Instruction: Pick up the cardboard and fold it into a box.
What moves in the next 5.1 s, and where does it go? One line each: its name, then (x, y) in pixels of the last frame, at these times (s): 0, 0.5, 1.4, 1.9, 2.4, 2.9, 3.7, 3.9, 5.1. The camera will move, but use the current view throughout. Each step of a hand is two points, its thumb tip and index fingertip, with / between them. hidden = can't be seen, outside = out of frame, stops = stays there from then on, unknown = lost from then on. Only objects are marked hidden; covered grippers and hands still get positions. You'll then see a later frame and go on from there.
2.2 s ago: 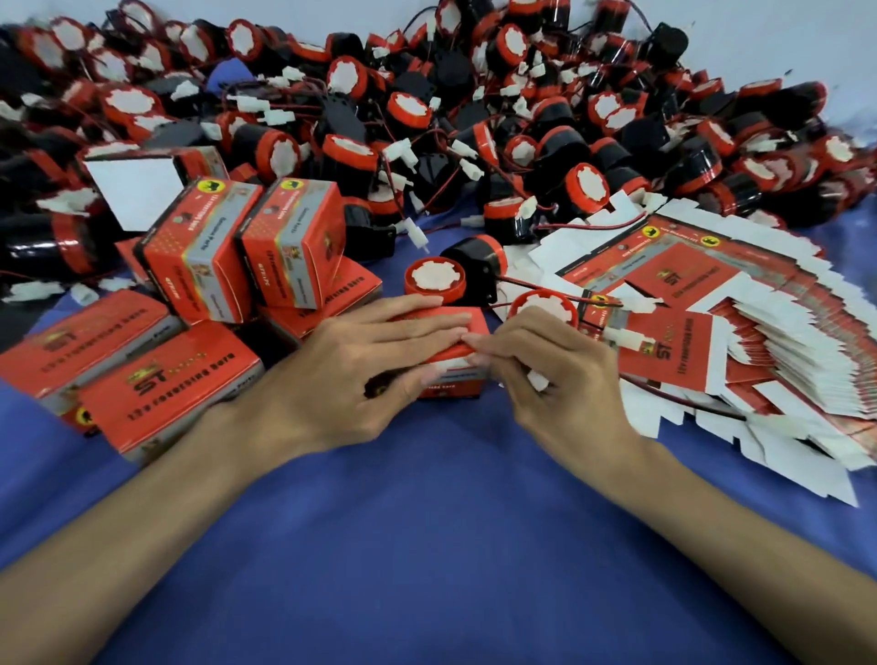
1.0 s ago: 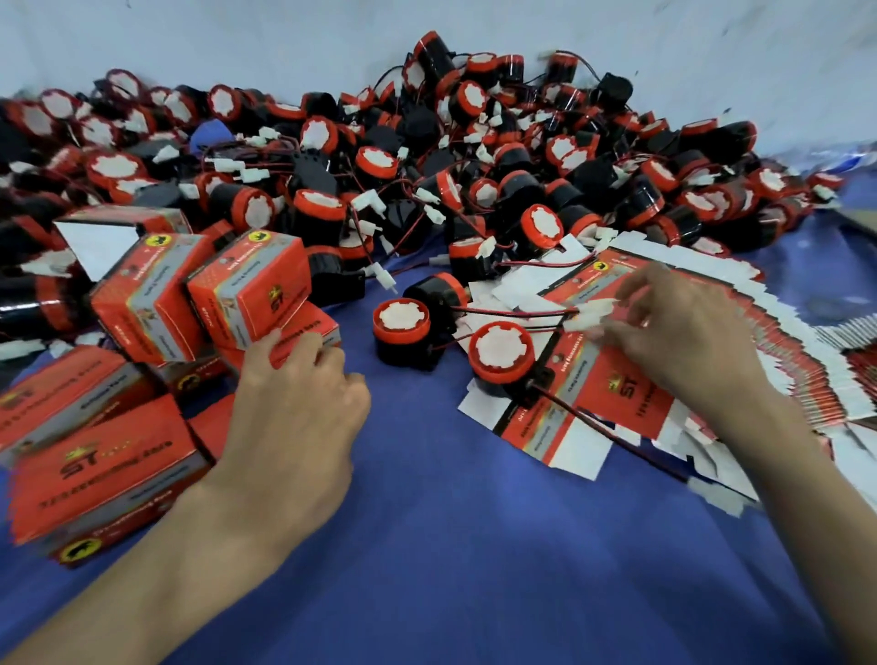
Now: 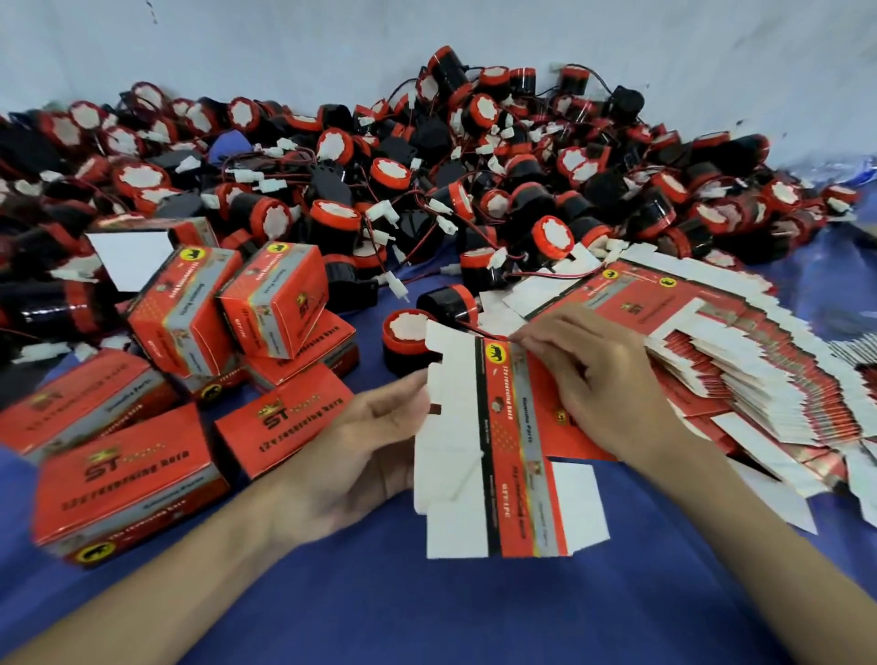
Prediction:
red folding cardboard box: (510, 441) (501, 460) (470, 471) (477, 443) (491, 457) (480, 459) (449, 458) (449, 456) (456, 460)
left hand: (449, 398)/(480, 372) (469, 476)/(507, 405) (444, 422)/(432, 385) (488, 447)/(476, 358) (445, 462)/(458, 378) (442, 425)/(447, 405) (420, 420)/(418, 395) (424, 409)/(418, 391) (437, 391)/(445, 342)
right hand: (533, 332)/(515, 332) (542, 348)/(519, 332) (442, 559)/(412, 382) (457, 467)/(452, 363) (469, 448)/(459, 398) (469, 444)/(472, 430) (425, 458)/(464, 477) (434, 453)/(458, 472) (443, 431)/(442, 416)

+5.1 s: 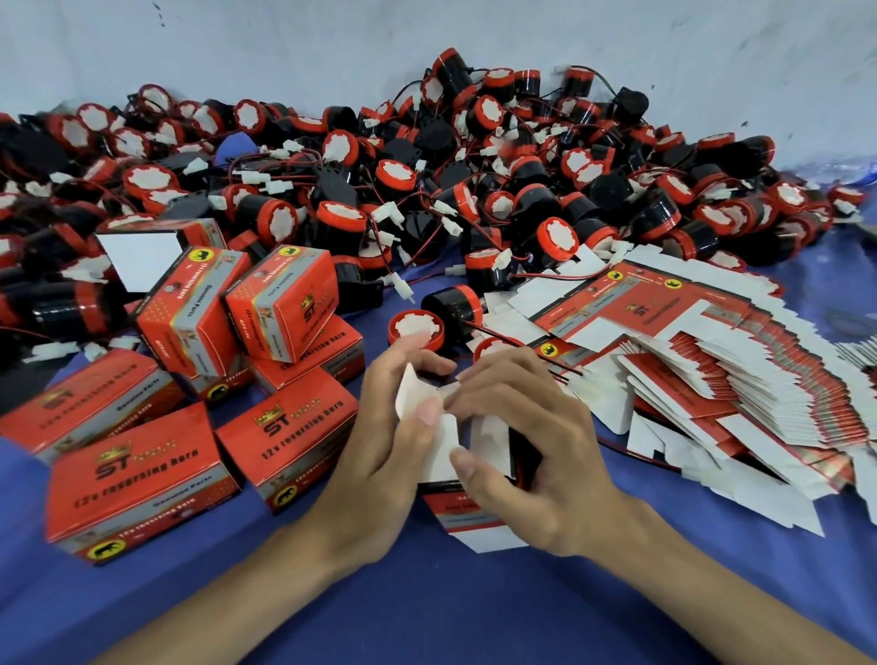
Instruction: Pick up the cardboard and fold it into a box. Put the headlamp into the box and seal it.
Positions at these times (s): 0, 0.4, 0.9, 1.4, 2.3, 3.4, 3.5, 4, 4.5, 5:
red folding cardboard box: (463, 459) (478, 459) (482, 453) (470, 448) (470, 367) (469, 417) (465, 414) (466, 403) stops
black and red wired headlamp: (496, 348) (496, 348) (496, 348) (496, 348) hidden (571, 277) (552, 293) (449, 398) stops
left hand: (444, 391)/(452, 342) (431, 401)/(468, 388) (504, 453)/(522, 419) (484, 448)/(506, 396) (514, 444)/(467, 280) (496, 457)/(462, 353) (503, 454)/(459, 345) (477, 409)/(459, 343) (471, 389)/(448, 333) (472, 405)/(440, 337)
right hand: (450, 431)/(448, 416) (462, 454)/(455, 385) (453, 465)/(464, 377) (424, 488)/(465, 408) (515, 403)/(514, 313) (555, 293)/(596, 248) (543, 327)/(568, 253) (471, 419)/(432, 371) (478, 404)/(462, 376) (484, 404)/(481, 411)

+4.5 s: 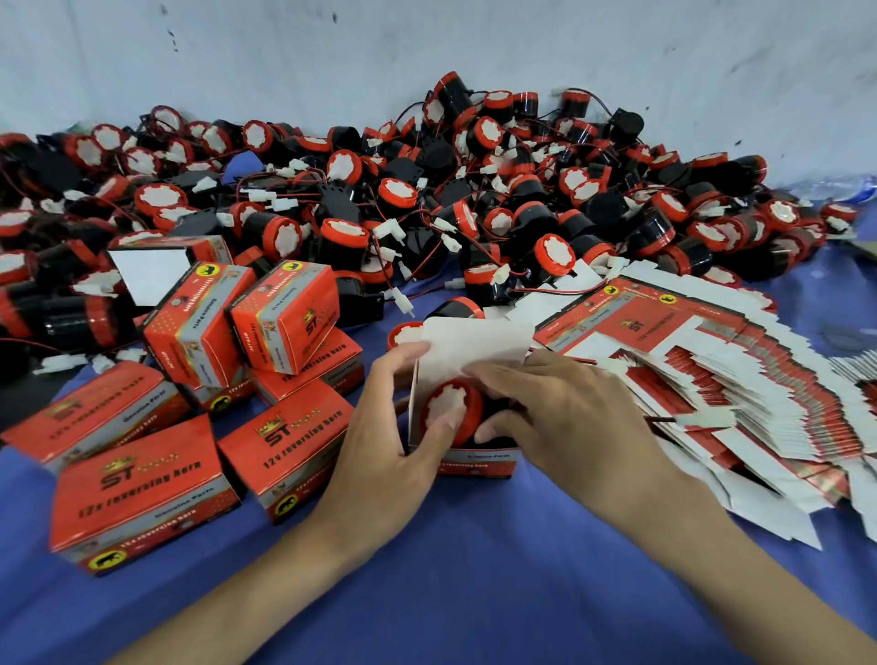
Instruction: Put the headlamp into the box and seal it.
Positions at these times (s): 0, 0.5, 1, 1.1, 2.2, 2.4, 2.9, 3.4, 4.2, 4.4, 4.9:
black and red wired headlamp: (452, 410) (451, 415) (454, 415) (454, 416) hidden hidden (442, 423) hidden hidden hidden (478, 424)
left hand: (468, 402)/(446, 347) (470, 417)/(438, 350) (479, 415)/(442, 354) (481, 418)/(443, 354) (487, 448)/(421, 338) (484, 448)/(426, 340) (492, 447)/(430, 341) (491, 455)/(436, 346) (486, 466)/(447, 355) (440, 418)/(439, 363) (471, 415)/(446, 343)
right hand: (475, 416)/(460, 389) (481, 416)/(479, 424) (512, 350)/(502, 358) (482, 355)/(467, 356) (419, 410)/(428, 439) (410, 399)/(420, 436) (440, 431)/(425, 435) (431, 423)/(438, 434) (448, 430)/(439, 436) (451, 447)/(444, 462) (526, 382)/(505, 389)

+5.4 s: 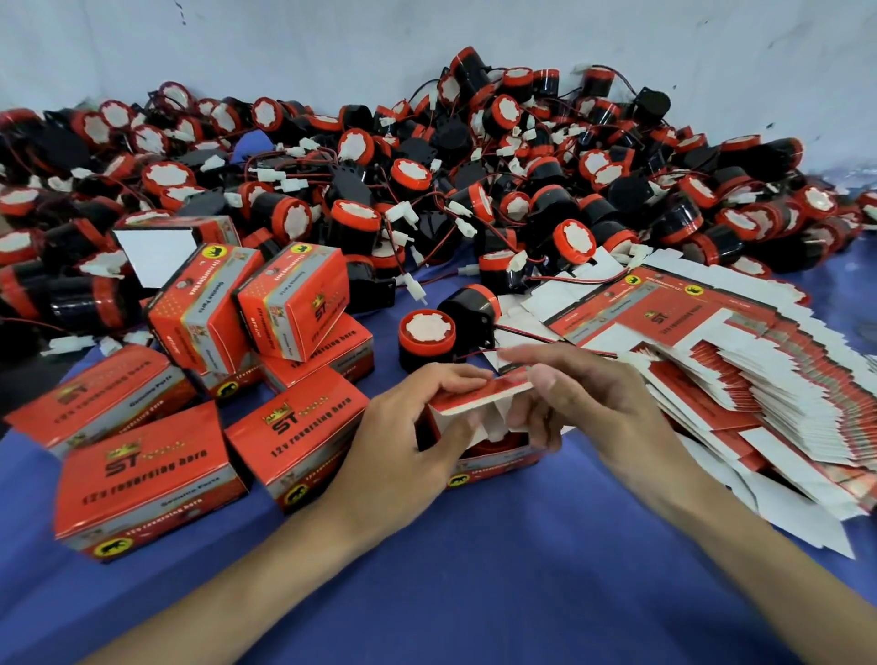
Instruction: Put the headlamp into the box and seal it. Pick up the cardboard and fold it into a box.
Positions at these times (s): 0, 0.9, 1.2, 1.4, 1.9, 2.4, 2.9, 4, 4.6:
red printed horn box: (296, 436) (296, 436) (296, 436) (296, 436) (296, 436) (201, 398) (204, 406) stops
red folding cardboard box: (482, 425) (491, 428) (484, 425) (463, 400) (324, 323) (266, 294) (312, 309) stops
red folding cardboard box: hidden (640, 315) (640, 315) (640, 315) (640, 315) (637, 319) (589, 329) (549, 497) (524, 489)
red printed horn box: (293, 300) (293, 300) (293, 300) (293, 300) (284, 276) (256, 237) (259, 261) stops
red printed horn box: (204, 307) (204, 307) (204, 307) (204, 307) (194, 303) (138, 310) (138, 260) stops
red printed horn box: (149, 479) (149, 479) (149, 479) (149, 479) (149, 479) (98, 506) (96, 524) stops
red printed horn box: (101, 396) (101, 396) (101, 396) (101, 396) (101, 396) (87, 413) (71, 417) stops
red box with open white flap: (171, 248) (171, 248) (171, 248) (171, 248) (171, 248) (126, 244) (68, 338) stops
left hand: (489, 404)/(494, 377) (484, 448)/(491, 380) (490, 455)/(476, 380) (462, 423)/(485, 385) (412, 412)/(374, 341) (307, 366)/(306, 295) (403, 376)/(415, 350) (500, 492)/(513, 478) (488, 492)/(512, 466)
right hand: (531, 369)/(500, 347) (510, 422)/(497, 390) (503, 439)/(491, 388) (526, 396)/(508, 384) (576, 356)/(602, 310) (610, 354)/(606, 343) (636, 323)/(592, 317) (452, 468)/(467, 337) (481, 469)/(475, 317)

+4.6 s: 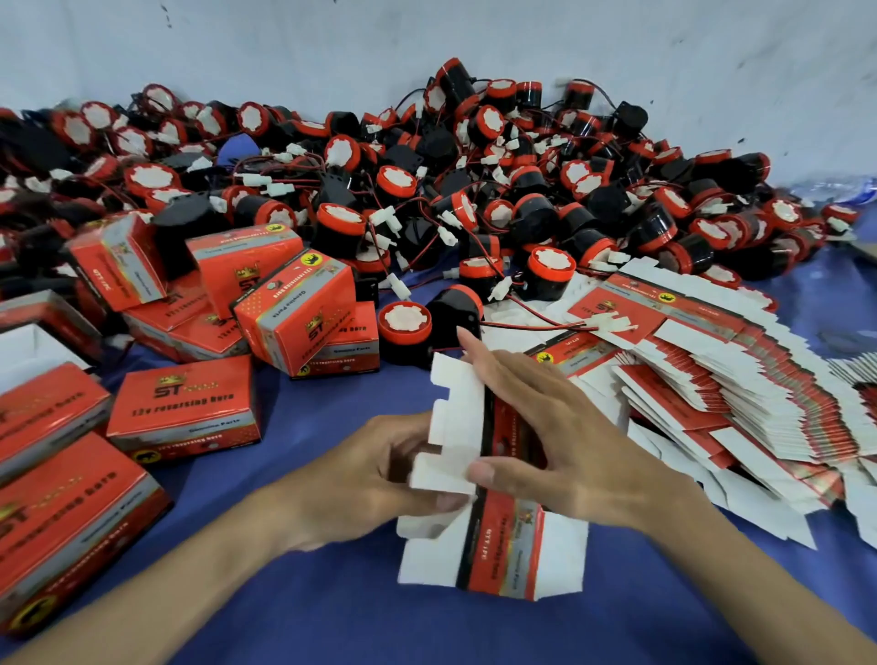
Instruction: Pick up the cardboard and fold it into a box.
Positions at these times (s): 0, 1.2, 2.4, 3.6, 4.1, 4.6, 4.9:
red folding cardboard box: (496, 480) (460, 439) (463, 450) (459, 466) (466, 468) (472, 459) (464, 466)
left hand: (469, 491)/(493, 465) (417, 412)/(391, 434) (464, 482)/(464, 381) (456, 426)/(418, 393) (466, 407)/(465, 366) (483, 459)/(494, 432) (478, 454)/(494, 424)
right hand: (461, 467)/(456, 320) (458, 508)/(437, 360) (448, 492)/(439, 403) (439, 480)/(466, 422) (421, 466)/(429, 408) (438, 498)/(474, 382) (411, 518)/(463, 394)

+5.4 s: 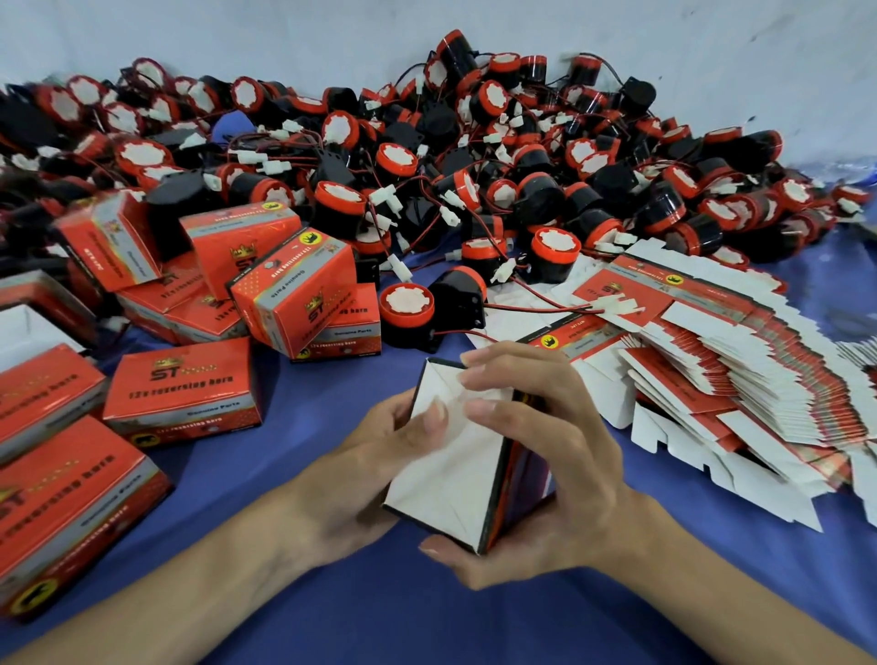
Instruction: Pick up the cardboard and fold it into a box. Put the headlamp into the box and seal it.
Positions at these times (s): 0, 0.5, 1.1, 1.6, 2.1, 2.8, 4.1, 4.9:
red folding cardboard box: (466, 455) (435, 394) (411, 376) (437, 377) (432, 374) (438, 367) (432, 359) (442, 370)
black and red wired headlamp: (458, 298) (458, 298) (462, 282) (501, 249) (422, 343) (424, 372) hidden hidden
left hand: (458, 426)/(510, 409) (431, 465)/(446, 281) (409, 372)/(424, 326) (452, 410)/(424, 317) (452, 403)/(405, 299) (446, 392)/(404, 324) (449, 424)/(401, 318) (431, 385)/(415, 334)
right hand: (415, 512)/(458, 386) (470, 468)/(464, 326) (442, 290)/(481, 283) (521, 209)/(514, 235) (417, 362)/(422, 317) (489, 286)/(523, 252) (398, 391)/(404, 377) (422, 395)/(417, 407)

